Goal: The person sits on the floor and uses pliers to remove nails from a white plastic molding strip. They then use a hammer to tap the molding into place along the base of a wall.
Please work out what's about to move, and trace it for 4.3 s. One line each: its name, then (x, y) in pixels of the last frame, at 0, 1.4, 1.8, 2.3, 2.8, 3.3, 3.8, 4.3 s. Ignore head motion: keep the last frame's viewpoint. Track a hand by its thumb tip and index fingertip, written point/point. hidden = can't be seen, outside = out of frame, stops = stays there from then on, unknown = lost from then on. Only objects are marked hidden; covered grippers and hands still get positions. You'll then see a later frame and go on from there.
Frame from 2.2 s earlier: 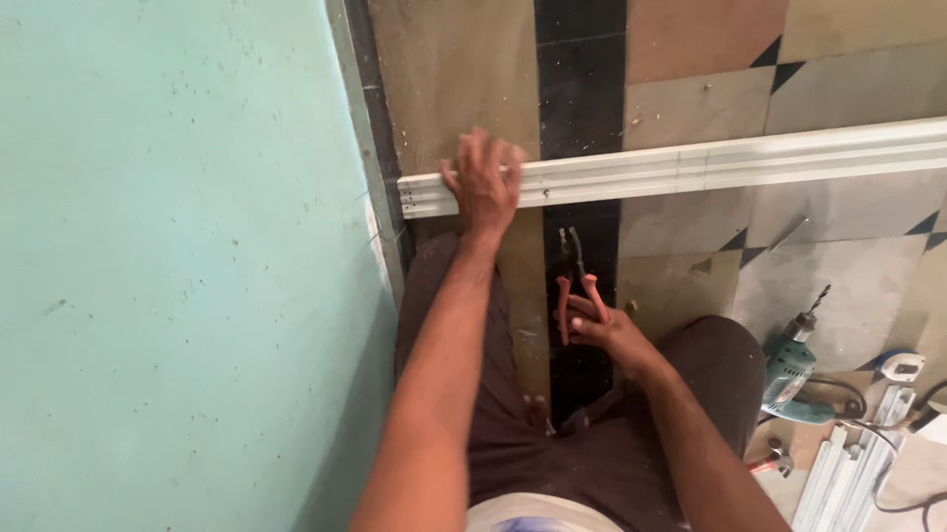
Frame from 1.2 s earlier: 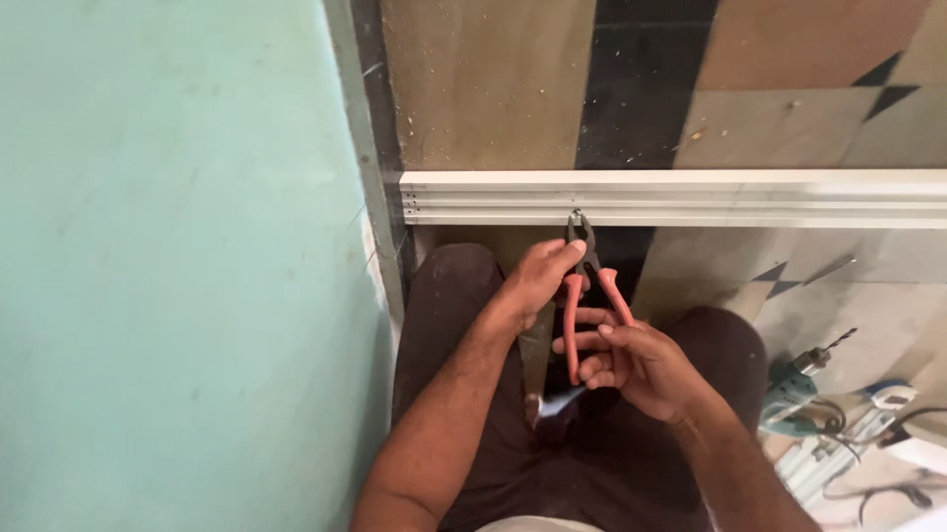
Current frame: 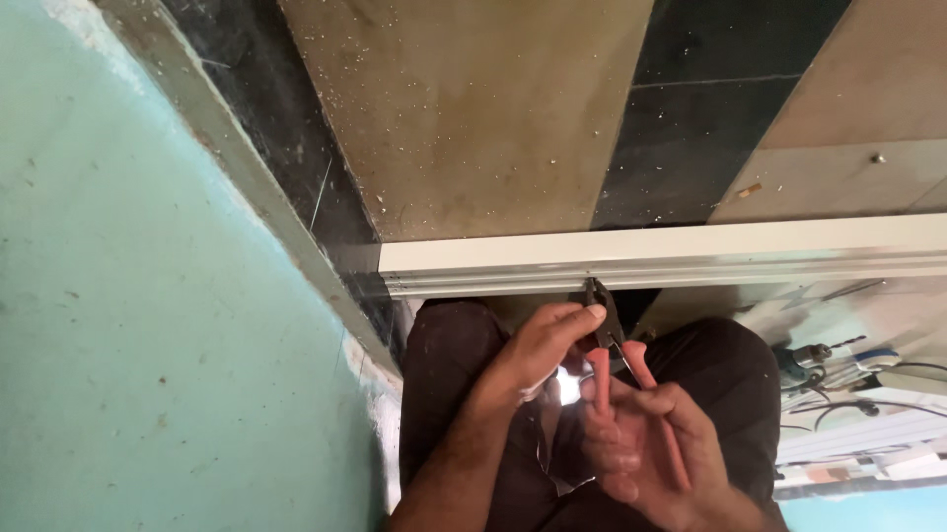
red-handled pliers: (614, 347) (615, 334) (642, 327) (626, 371) (613, 342) (618, 340) (615, 326) (616, 337)
left hand: (597, 305)/(592, 338) (499, 90)/(471, 36) (499, 93)/(472, 39) (500, 94)/(472, 38) (510, 98)/(483, 43) (509, 102)/(480, 49) (507, 99)/(476, 47) (504, 100)/(473, 45)
right hand: (647, 392)/(591, 385) (624, 377)/(597, 380) (645, 377)/(670, 366) (643, 425)/(623, 398) (632, 396)/(590, 374) (642, 394)/(595, 379) (653, 375)/(596, 362) (613, 387)/(602, 389)

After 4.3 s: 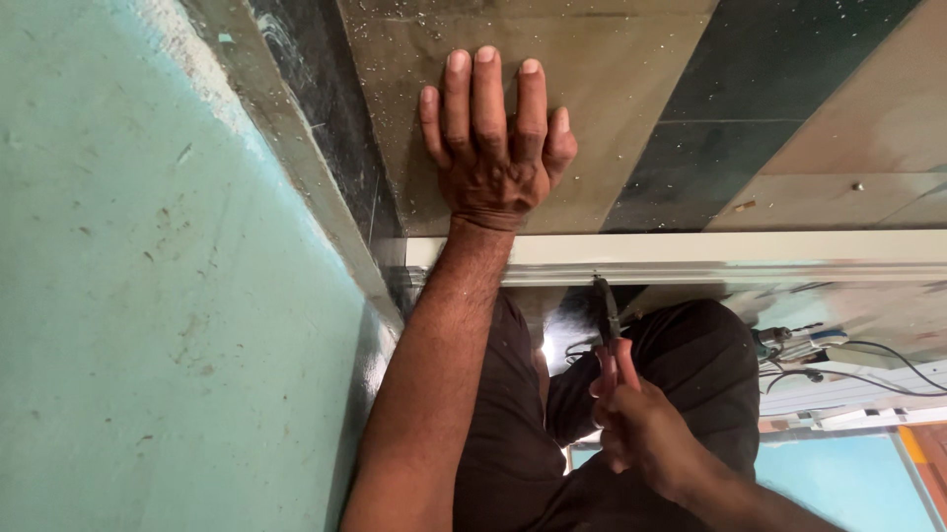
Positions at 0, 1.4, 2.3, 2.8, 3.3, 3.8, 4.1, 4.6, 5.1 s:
red-handled pliers: (614, 346) (618, 369) (646, 306) (663, 308) (678, 285) (654, 293) (669, 292) (655, 291) (670, 282)
left hand: (551, 117)/(532, 60) (551, 120)/(532, 58) (612, 266)/(585, 250) (659, 306)/(627, 306) (671, 292)/(670, 300) (660, 311)/(626, 299) (676, 313)/(639, 314) (652, 288)/(649, 297) (681, 294)/(658, 288)
right hand: (609, 395)/(595, 393) (615, 417)/(600, 400) (642, 368)/(610, 310) (622, 350)/(595, 319) (672, 326)/(663, 316) (595, 308)/(582, 284) (608, 296)/(603, 287) (630, 323)/(624, 290) (639, 296)/(632, 281)

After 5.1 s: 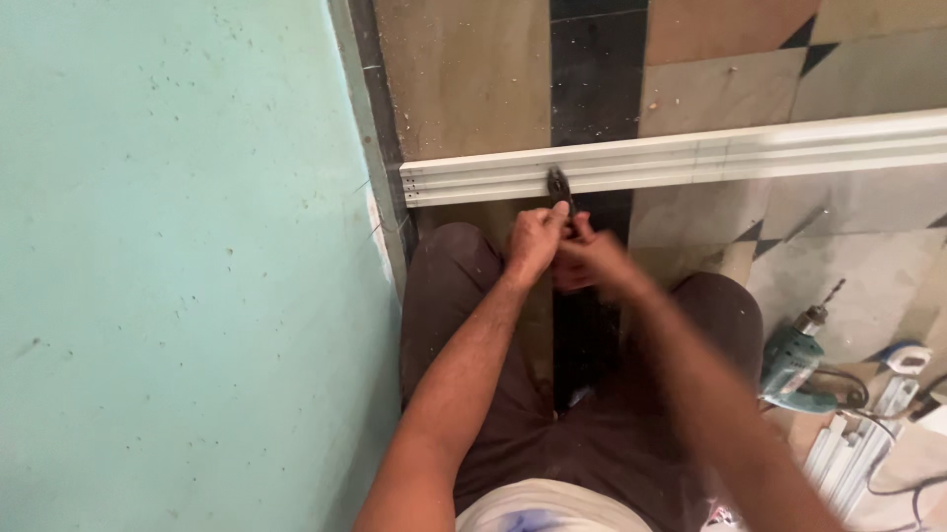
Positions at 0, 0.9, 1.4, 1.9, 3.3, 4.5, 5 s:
red-handled pliers: (570, 214) (587, 213) (577, 215) (581, 208) (593, 263) stops
long white molding strip: (675, 161) (675, 161) (675, 161) (675, 161) (739, 164) (718, 172) (702, 168)
left hand: (567, 203)/(564, 221) (576, 199)/(586, 225) (573, 198)/(563, 222) (576, 192)/(568, 220) (486, 190)/(483, 148) (484, 207)/(493, 158) (476, 217)/(486, 170)
right hand: (557, 235)/(559, 241) (585, 242)/(594, 254) (559, 235)/(549, 247) (571, 234)/(557, 249) (635, 187)/(632, 137) (631, 212)/(628, 157) (627, 243)/(617, 190)

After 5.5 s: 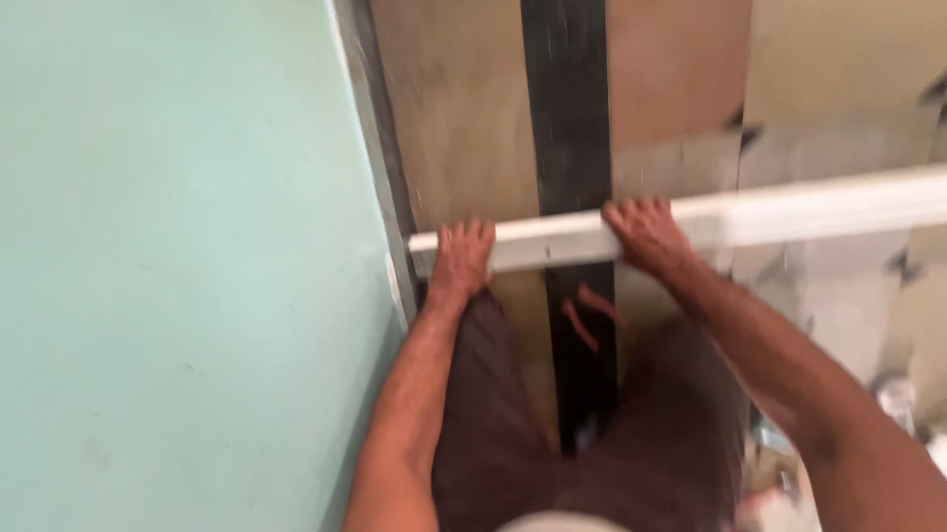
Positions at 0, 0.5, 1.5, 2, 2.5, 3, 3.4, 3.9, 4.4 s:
red-handled pliers: (579, 300) (579, 300) (579, 300) (579, 300) (579, 300) (574, 266) (626, 260) (550, 196) (528, 207)
long white molding strip: (684, 225) (681, 219) (692, 232) (691, 211) (685, 214) (607, 237) stops
left hand: (486, 274)/(492, 228) (482, 262)/(484, 224) (519, 255)/(476, 237) (495, 267)/(476, 236) (499, 261)/(480, 234) (515, 138)/(501, 130) (475, 108)/(450, 89) (459, 126)/(442, 105) (454, 121)/(440, 101)
right hand: (625, 253)/(610, 211) (625, 248)/(609, 206) (622, 234)/(614, 214) (615, 247)/(609, 209) (588, 281)/(600, 248) (585, 306)/(583, 293) (653, 302)/(661, 308) (570, 214)/(582, 220) (566, 224)/(556, 233)

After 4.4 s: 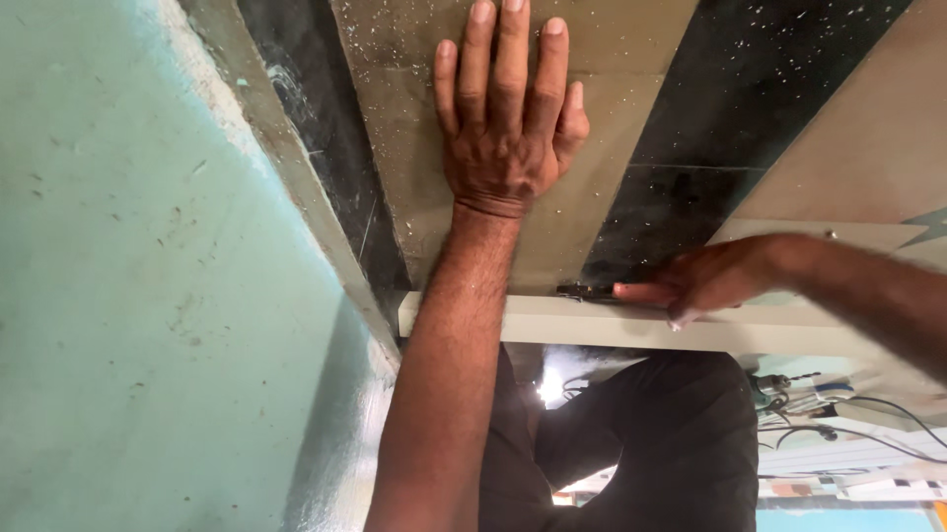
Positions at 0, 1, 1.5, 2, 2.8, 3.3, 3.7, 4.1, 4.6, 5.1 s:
red-handled pliers: (621, 294) outside stops
long white molding strip: (666, 328) (666, 328) (801, 340) (850, 380) (856, 360) (851, 379) (860, 378) (866, 400) (884, 401) (837, 382)
left hand: (567, 88)/(556, 20) (611, 60)/outside (498, 290)/(505, 262) (478, 298)/(479, 242) (495, 282)/(504, 232) (508, 285)/(516, 243) (489, 284)/(515, 246) (417, 404)/(440, 344) (432, 392)/(453, 330) (399, 398)/(425, 341)
right hand: (663, 324)/(634, 294) (695, 404)/(748, 359) (672, 382)/(732, 342) (689, 408)/(728, 357) (698, 382)/(746, 328) (701, 400)/(742, 345) (694, 389)/(734, 350) (626, 430)/(631, 377) (638, 419)/(642, 371) (624, 411)/(620, 360)

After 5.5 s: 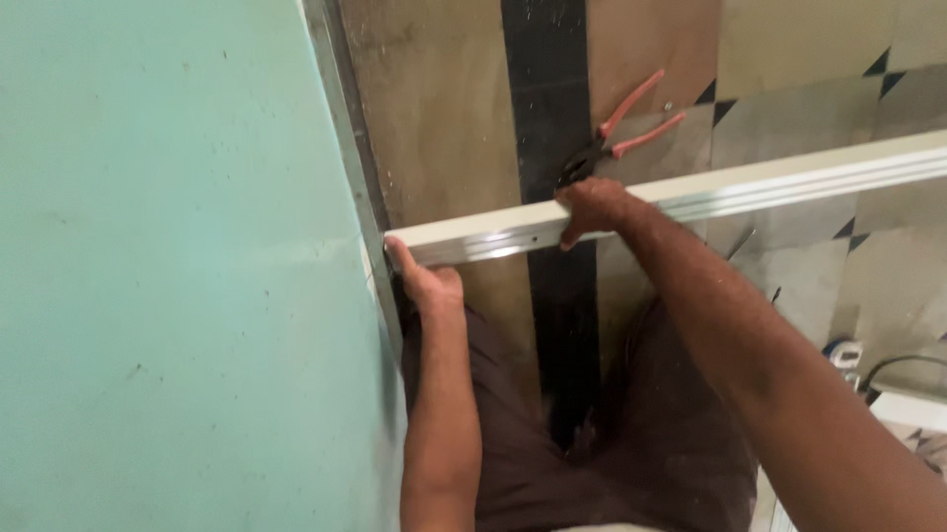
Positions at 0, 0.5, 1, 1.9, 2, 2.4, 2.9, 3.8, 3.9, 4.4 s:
red-handled pliers: (613, 139) (613, 139) (613, 139) (613, 139) (613, 139) (613, 139) (613, 139) (659, 175) (633, 234) (568, 226)
long white molding strip: (673, 199) (635, 205) (644, 177) (643, 172) (642, 172) (631, 168) (650, 171) (667, 170) stops
left hand: (390, 246)/(400, 229) (395, 228)/(404, 217) (414, 236)/(439, 210) (468, 217)/(493, 196) (469, 215)/(497, 192) (432, 220)/(449, 201) (434, 220)/(454, 195) stops
right hand: (568, 250)/(565, 217) (567, 243)/(569, 205) (551, 234)/(560, 174) (557, 221)/(562, 184) (556, 220)/(561, 176) (663, 228)/(610, 222) (659, 187)/(615, 168) (676, 207)/(645, 229) (644, 288)/(637, 269) (566, 250)/(562, 259)

